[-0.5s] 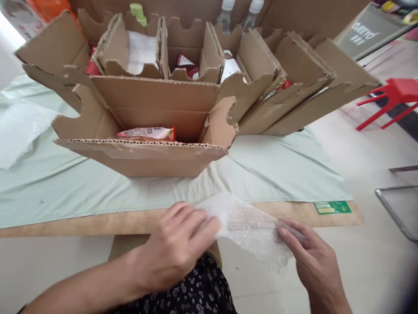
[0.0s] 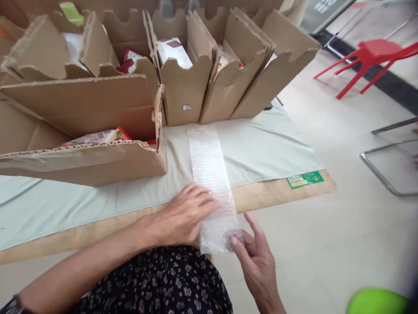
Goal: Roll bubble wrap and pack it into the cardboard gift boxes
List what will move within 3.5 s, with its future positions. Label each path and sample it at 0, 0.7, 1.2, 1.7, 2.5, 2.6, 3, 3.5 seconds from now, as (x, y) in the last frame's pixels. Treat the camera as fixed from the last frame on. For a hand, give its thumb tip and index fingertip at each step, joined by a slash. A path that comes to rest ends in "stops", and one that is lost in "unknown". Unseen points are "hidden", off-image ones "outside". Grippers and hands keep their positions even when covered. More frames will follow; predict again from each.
clear bubble wrap sheet: (213, 188) (208, 171) (208, 171) (215, 174) (217, 177) (217, 176) (213, 186) (197, 205)
left hand: (200, 215)/(225, 205) (197, 200)/(200, 180) (204, 220)/(207, 207) (197, 198)/(203, 194) (200, 182)/(203, 173) (202, 183)/(203, 174) (197, 185)/(200, 178) (195, 212)/(194, 202)
right hand: (232, 235)/(239, 214) (234, 220)/(241, 194) (223, 211)/(218, 210) (228, 205)/(226, 192) (224, 203)/(225, 190) (222, 202)/(219, 193) (223, 201)/(226, 186) (213, 212)/(208, 206)

